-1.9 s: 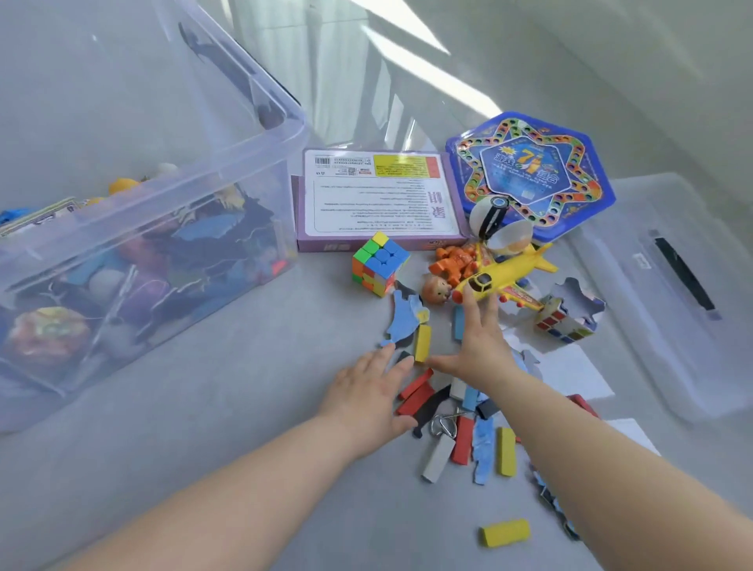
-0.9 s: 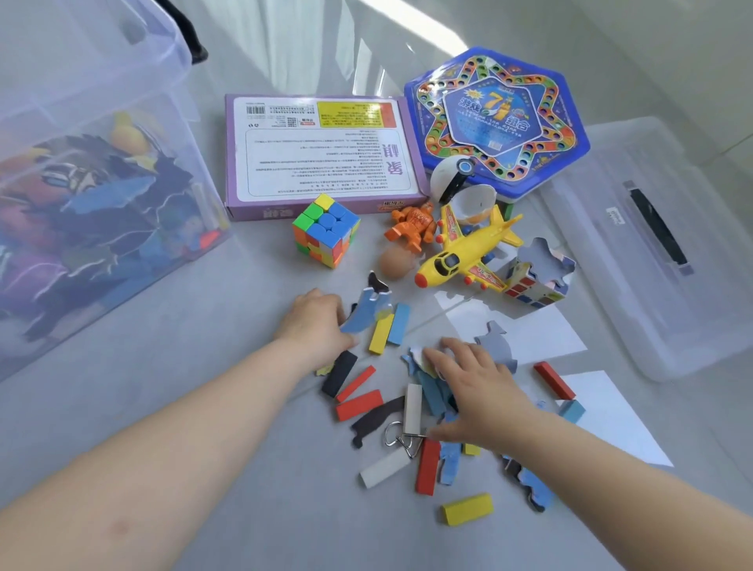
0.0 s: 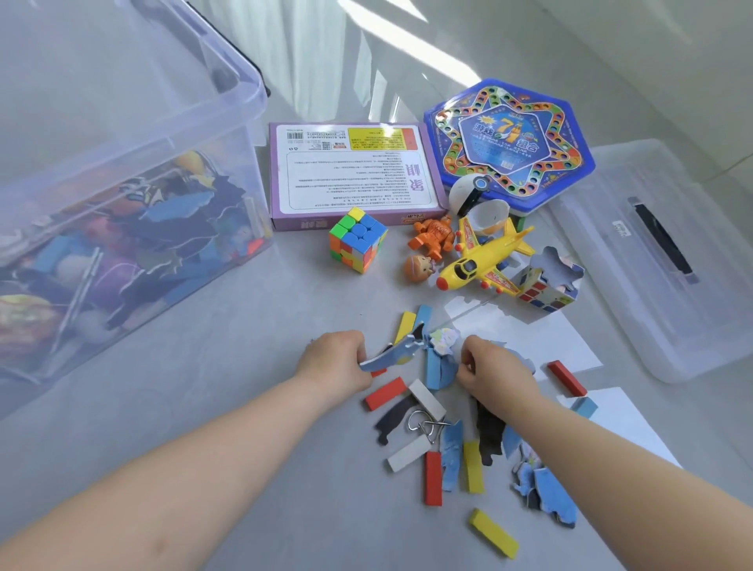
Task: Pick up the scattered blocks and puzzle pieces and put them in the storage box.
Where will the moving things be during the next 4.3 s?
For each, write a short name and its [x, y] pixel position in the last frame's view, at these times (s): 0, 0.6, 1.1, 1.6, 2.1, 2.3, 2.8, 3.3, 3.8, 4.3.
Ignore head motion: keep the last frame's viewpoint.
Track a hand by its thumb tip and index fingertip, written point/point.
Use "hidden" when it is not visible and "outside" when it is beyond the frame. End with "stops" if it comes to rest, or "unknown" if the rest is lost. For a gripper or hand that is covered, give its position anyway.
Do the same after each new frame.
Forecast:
blue whale puzzle piece: [394, 352] [58, 58] hidden hidden hidden hidden hidden hidden hidden hidden
black and blue puzzle pieces: [493, 430] [313, 184] hidden hidden hidden hidden hidden hidden hidden hidden
red block: [567, 378] [567, 378] [567, 378] [567, 378] [567, 378] [559, 381] [595, 387] [572, 437] [580, 425] [440, 299]
white block: [427, 399] [427, 399] [427, 399] [427, 399] [427, 399] [427, 399] [427, 399] [436, 410] [349, 366] [66, 221]
metal ring puzzle: [425, 425] [425, 425] [425, 425] [425, 425] [425, 425] [425, 425] [425, 425] [425, 425] [414, 425] [194, 248]
yellow toy vehicle: hidden hidden hidden [588, 455] [588, 455] [588, 455] [588, 455] [580, 454] [572, 454] [461, 342]
left hand: [361, 363]/[360, 364] [54, 123]/outside outside [319, 447]/[325, 446] [426, 429]/[427, 366] [418, 416]/[418, 370] [380, 404]/[398, 376] [416, 386]/[413, 359] [403, 404]/[400, 386] [207, 245]/[209, 223]
right hand: [461, 356]/[468, 358] [304, 20]/[302, 49] [115, 27]/[67, 12] [460, 372]/[483, 309] [527, 435]/[554, 360] [540, 397]/[567, 356] [580, 400]/[587, 386] [570, 441]/[570, 430] [566, 423]/[575, 420] [436, 310]/[441, 310]

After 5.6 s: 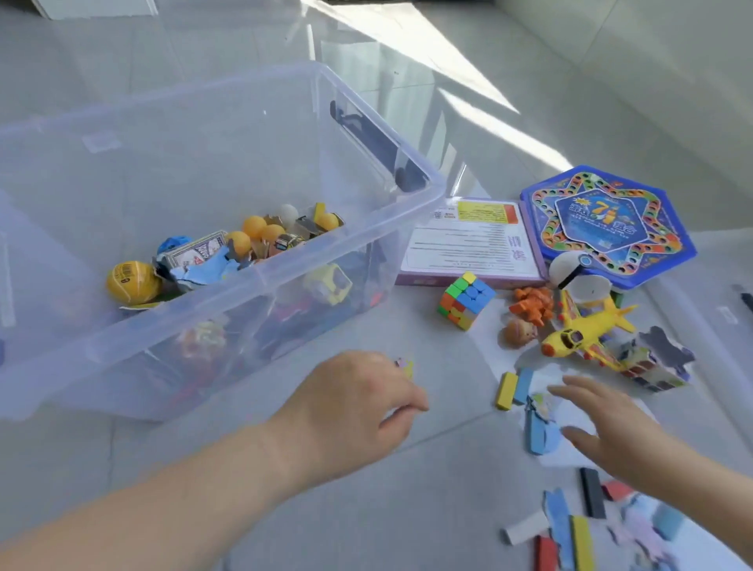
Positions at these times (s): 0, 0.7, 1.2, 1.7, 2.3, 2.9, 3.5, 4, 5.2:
red block: [546, 553] [546, 553] outside [535, 559] [499, 564] outside outside hidden hidden
blue block: [667, 520] [667, 520] [667, 520] [667, 520] [667, 520] [684, 514] hidden hidden hidden
stacked blue and black puzzle pieces: outside outside outside outside outside [707, 541] [703, 536] [703, 536] [298, 170]
left hand: [410, 412]/[417, 428] [572, 552]/[537, 481] [559, 551]/[535, 518] [540, 546]/[515, 515] outside/[498, 526] [533, 509]/[518, 493] outside outside [196, 240]/[191, 221]
right hand: [546, 413]/[532, 364] [658, 564]/[699, 510] outside outside/[672, 570] outside [664, 532]/[663, 489] [664, 527]/[660, 496] [668, 523]/[666, 503] [317, 123]/[309, 140]

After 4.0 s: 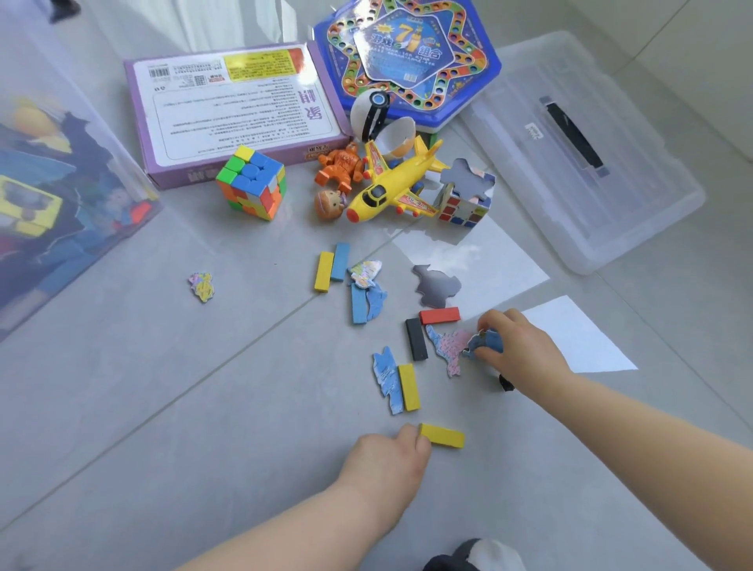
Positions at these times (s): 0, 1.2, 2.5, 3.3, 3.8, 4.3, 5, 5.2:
red block: [440, 316] [440, 316] [440, 316] [440, 316] [440, 316] [410, 318] [409, 332] [359, 261]
yellow block: [324, 271] [324, 271] hidden hidden hidden hidden [272, 281] [110, 217]
blue block: [359, 305] [359, 305] [359, 305] [359, 305] [359, 305] [353, 325] [289, 275] [124, 202]
black block: [416, 339] [416, 339] [416, 339] [416, 339] [416, 339] [415, 327] [379, 286] [366, 271]
stacked blue and black puzzle pieces: [487, 344] outside hidden hidden hidden hidden hidden hidden
long blue puzzle piece: [388, 379] hidden [379, 369] [434, 294] [437, 282] [409, 337] [414, 345] [362, 281]
left hand: [393, 464]/[414, 430] outside [356, 272]/[329, 238] [344, 267]/[346, 241] [365, 274]/[345, 281] [362, 329]/[344, 298] [298, 265]/[289, 253] [147, 215]/[143, 201]
right hand: [476, 341]/[478, 324] outside [369, 441]/[403, 392] [423, 293]/[425, 283] [420, 288]/[441, 285] [402, 341]/[403, 302] [405, 333]/[397, 332] [341, 276]/[346, 274]

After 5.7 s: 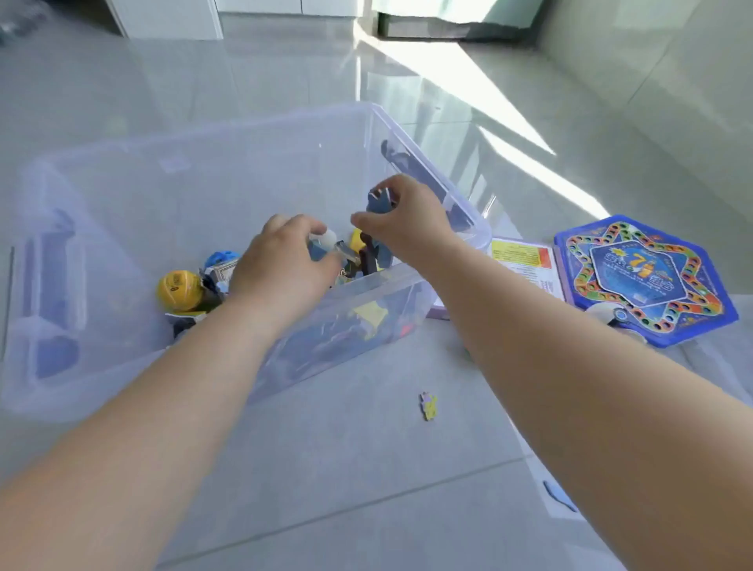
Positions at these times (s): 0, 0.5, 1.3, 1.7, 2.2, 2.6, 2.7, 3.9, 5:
small yellow puzzle piece: [428, 406] hidden hidden [449, 429] hidden hidden hidden hidden hidden
yellow block: outside outside outside [566, 535] [431, 208] hidden hidden hidden hidden
yellow block: hidden hidden hidden outside [427, 255] hidden hidden hidden hidden
pink puzzle piece: outside outside outside outside hidden hidden hidden outside [607, 448]
blue dolphin puzzle piece: [560, 496] [560, 496] [560, 496] [560, 496] hidden hidden hidden [555, 474] [483, 430]
white patterned puzzle piece: [614, 453] [614, 453] [614, 453] [614, 453] [614, 453] [614, 453] [614, 453] [614, 453] [600, 431]
left hand: [329, 241]/[319, 216] [468, 404]/[481, 407] [428, 424]/[430, 428] [455, 414]/[470, 413] [310, 232]/[328, 226] [299, 232]/[305, 221] [306, 229]/[311, 219] [568, 486]/[561, 434] [485, 433]/[501, 443]
right hand: [352, 211]/[363, 194] [511, 377]/[490, 336] outside/[593, 566] [585, 533]/[576, 516] [442, 216]/[446, 203] [367, 226]/[360, 191] [385, 240]/[366, 204] [636, 558]/[666, 567] [607, 446]/[602, 449]

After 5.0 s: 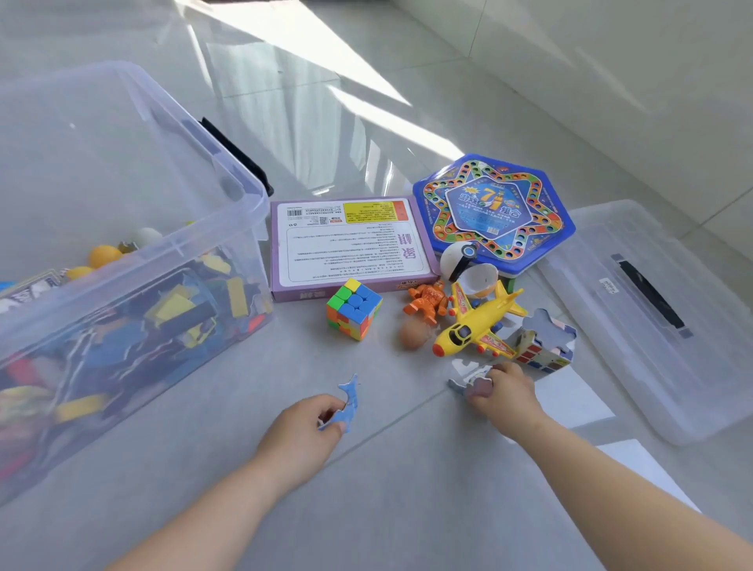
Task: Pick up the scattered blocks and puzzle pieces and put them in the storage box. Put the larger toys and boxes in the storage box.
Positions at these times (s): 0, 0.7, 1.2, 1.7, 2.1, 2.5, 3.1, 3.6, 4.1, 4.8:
yellow toy airplane: [476, 323] [476, 323] [476, 323] [476, 323] [476, 323] [480, 313] [448, 276] [128, 92] [84, 268] [58, 307]
cardboard cube package: [546, 341] [546, 341] [546, 341] [546, 341] [537, 355] [536, 377] [550, 305] [349, 99] [157, 237] [200, 246]
pink puzzle piece: [475, 384] [434, 394] [205, 250] stops
blue dolphin puzzle piece: [344, 407] [66, 190] hidden hidden hidden hidden hidden hidden hidden hidden
left hand: [341, 410]/[349, 418] [65, 211]/[79, 193] [56, 211]/[88, 238] [331, 399]/[347, 395] [381, 347]/[386, 326] [465, 351]/[449, 292] [402, 317]/[406, 268] [56, 150]/[37, 93] [17, 278]/[20, 237] [266, 232]/[286, 233]
right hand: [473, 382]/[474, 386] [419, 393]/[423, 397] [137, 194]/[144, 156] [511, 317]/[556, 294] [528, 370]/[548, 354] [520, 402]/[539, 373] [530, 330]/[548, 295] [330, 143]/[349, 72] [171, 238]/[168, 190] [403, 316]/[425, 274]

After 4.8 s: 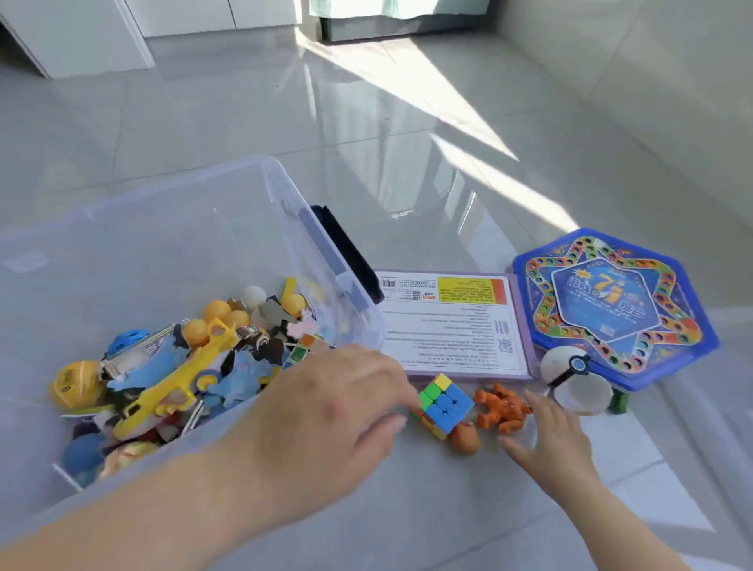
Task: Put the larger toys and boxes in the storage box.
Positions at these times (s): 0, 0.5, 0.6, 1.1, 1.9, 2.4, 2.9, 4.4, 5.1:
Rubik's cube: [442, 406] [445, 406] [447, 408] [494, 394] [310, 236] [214, 330] [241, 367] stops
orange toy figure body: [502, 409] [537, 438] [536, 409] [521, 408] [425, 425] [381, 250] [283, 340] stops
doll head: [465, 438] [465, 438] [465, 438] [465, 438] [425, 448] [371, 388] [289, 298] [289, 298] hidden
white and black hinged toy ball: [575, 380] [575, 380] [575, 380] [575, 380] [575, 380] [575, 380] [575, 380] [301, 231] [343, 304]
left hand: [397, 416]/[415, 412] [456, 435]/[446, 372] [447, 430]/[445, 375] [498, 423]/[514, 350] [326, 272]/[293, 175] [214, 328]/[197, 272] [260, 341]/[270, 335] [333, 415]/[314, 420] [460, 374]/[443, 370]
right hand: [496, 429]/[524, 380] [539, 469]/[550, 447] [543, 477]/[562, 425] [531, 425]/[531, 390] [420, 434]/[425, 447] [350, 256]/[358, 269] [382, 275]/[376, 242] [315, 288]/[320, 256] [624, 428]/[660, 415]

